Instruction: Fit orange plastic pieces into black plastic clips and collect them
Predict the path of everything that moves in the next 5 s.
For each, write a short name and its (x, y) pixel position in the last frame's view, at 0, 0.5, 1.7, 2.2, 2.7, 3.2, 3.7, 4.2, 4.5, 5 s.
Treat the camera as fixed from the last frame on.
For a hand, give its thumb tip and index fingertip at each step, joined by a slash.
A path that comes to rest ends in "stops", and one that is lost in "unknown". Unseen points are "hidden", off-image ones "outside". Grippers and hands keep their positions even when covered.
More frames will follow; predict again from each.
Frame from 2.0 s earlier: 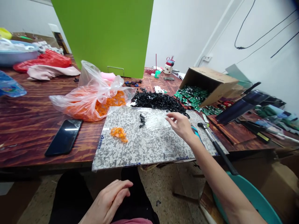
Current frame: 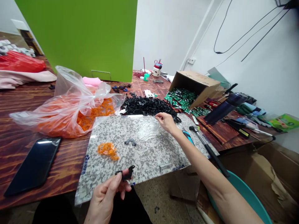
black plastic clip: (127, 174) (120, 148) (97, 179) (75, 223) (112, 189) (94, 199) (87, 195) (88, 191) (85, 196) (85, 180)
left hand: (122, 173)/(130, 172) (116, 147)/(125, 152) (99, 182)/(118, 184) (84, 218)/outside (113, 188)/(121, 199) (95, 204)/outside (88, 189)/(101, 190) (92, 189)/(100, 199) (91, 195)/(92, 214) (87, 188)/(98, 177)
right hand: (156, 117)/(154, 118) (152, 116)/(151, 118) (109, 193)/(102, 199) outside (120, 198)/(125, 202) (109, 199)/(110, 196) (92, 205)/(102, 182) (97, 194)/(100, 187) (91, 200)/(97, 201) (86, 194)/(91, 191)

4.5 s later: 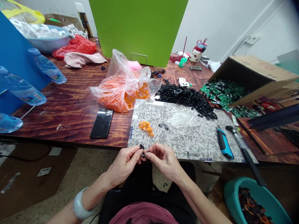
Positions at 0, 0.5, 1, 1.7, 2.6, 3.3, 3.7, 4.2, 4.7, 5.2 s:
black plastic clip: (143, 150) (142, 141) (140, 150) (136, 144) (132, 142) (134, 141) (137, 145) (139, 145) (141, 149) (141, 152)
orange plastic piece: hidden hidden hidden hidden (142, 144) (142, 144) (139, 145) (141, 146) (141, 151) (141, 154)
left hand: (143, 151)/(143, 162) (140, 147)/(143, 142) (138, 154)/(142, 160) (131, 143)/(136, 150) (131, 144)/(135, 147) (129, 143)/(137, 148) (138, 149)/(140, 156) (139, 149)/(141, 156) (139, 155)/(144, 156) (138, 158)/(144, 160)
right hand: (145, 154)/(146, 156) (142, 149)/(141, 149) (143, 151)/(141, 153) (141, 123)/(140, 122) (144, 145)/(147, 144) (147, 143)/(146, 142) (146, 146)/(142, 145) (146, 147)/(143, 146) (143, 152)/(140, 149) (142, 155)/(141, 154)

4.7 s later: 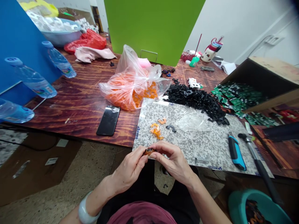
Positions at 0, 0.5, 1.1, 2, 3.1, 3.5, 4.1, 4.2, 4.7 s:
black plastic clip: (171, 128) (171, 128) (171, 128) (171, 128) (161, 156) (154, 151) (158, 146) (158, 146) (158, 149)
left hand: (146, 156)/(151, 158) (145, 160)/(151, 163) (148, 159)/(154, 160) (165, 173)/(170, 171) (166, 155)/(167, 162) (158, 152)/(161, 153) (158, 148)/(163, 145) (159, 148)/(165, 145) (158, 151)/(165, 146)

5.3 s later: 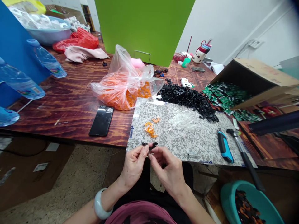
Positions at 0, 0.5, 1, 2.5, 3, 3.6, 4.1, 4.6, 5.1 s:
black plastic clip: (150, 146) (150, 150) (151, 159) (147, 154) (152, 149) (149, 155) (148, 146) (144, 142) (144, 143)
orange plastic piece: (156, 120) (156, 120) (156, 120) (156, 120) (156, 120) (156, 120) (156, 120) (157, 120) (162, 135)
left hand: (148, 147)/(154, 152) (149, 152)/(149, 163) (150, 159)/(151, 170) (144, 151)/(148, 155) (150, 154)/(154, 156) (147, 159)/(146, 171) (145, 146)/(147, 154) (142, 140)/(145, 148) (138, 139)/(144, 149)
right hand: (151, 156)/(151, 153) (153, 155)/(153, 153) (152, 165)/(157, 162) (153, 158)/(152, 160) (158, 153)/(155, 153) (153, 160)/(152, 160) (153, 137)/(151, 139) (159, 121)/(157, 122) (164, 137)/(161, 131)

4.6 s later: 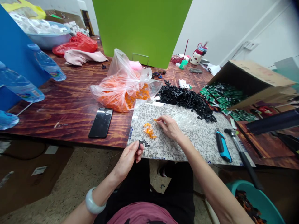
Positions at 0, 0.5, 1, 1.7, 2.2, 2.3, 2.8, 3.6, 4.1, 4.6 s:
black plastic clip: (144, 143) (143, 144) (144, 144) (149, 146) (150, 149) (151, 149) (150, 154) (151, 157) (150, 159) (152, 164)
orange plastic piece: (156, 121) (161, 136) (159, 142) (150, 151) (151, 151) (151, 151) (152, 156) (151, 160) (151, 162) (152, 166)
left hand: (141, 141)/(144, 149) (138, 139)/(144, 150) (140, 141)/(145, 150) (146, 149)/(150, 159) (150, 155)/(150, 162) (150, 155)/(150, 162) (149, 159)/(150, 166) (149, 162)/(150, 170) (148, 164)/(148, 172) (150, 168)/(150, 177)
right hand: (158, 122)/(156, 123) (163, 137)/(160, 132) (162, 143)/(161, 141) (156, 151)/(153, 149) (157, 153)/(154, 152) (156, 154)/(154, 153) (154, 159)/(152, 153) (152, 162)/(152, 164) (152, 166)/(151, 164) (153, 168)/(154, 169)

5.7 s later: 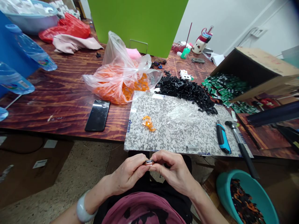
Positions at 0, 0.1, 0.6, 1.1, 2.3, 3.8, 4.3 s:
black plastic clip: (149, 162) (149, 162) (149, 161) (149, 160) (148, 162) (145, 151) (145, 151)
orange plastic piece: (149, 164) (149, 164) (149, 164) (149, 163) (148, 164) (146, 151) (146, 151)
small hammer with black handle: (242, 147) (242, 147) (242, 147) (242, 147) (242, 147) (242, 145) (195, 156)
left hand: (148, 166)/(145, 176) (148, 166)/(145, 176) (147, 166)/(144, 175) (147, 164)/(145, 174) (146, 166)/(145, 176) (142, 153)/(144, 160) (141, 153)/(144, 159)
right hand: (150, 166)/(151, 167) (150, 167)/(151, 167) (151, 165)/(151, 166) (150, 168)/(150, 164) (150, 168)/(150, 166) (234, 131)/(240, 136) (194, 153)/(191, 149)

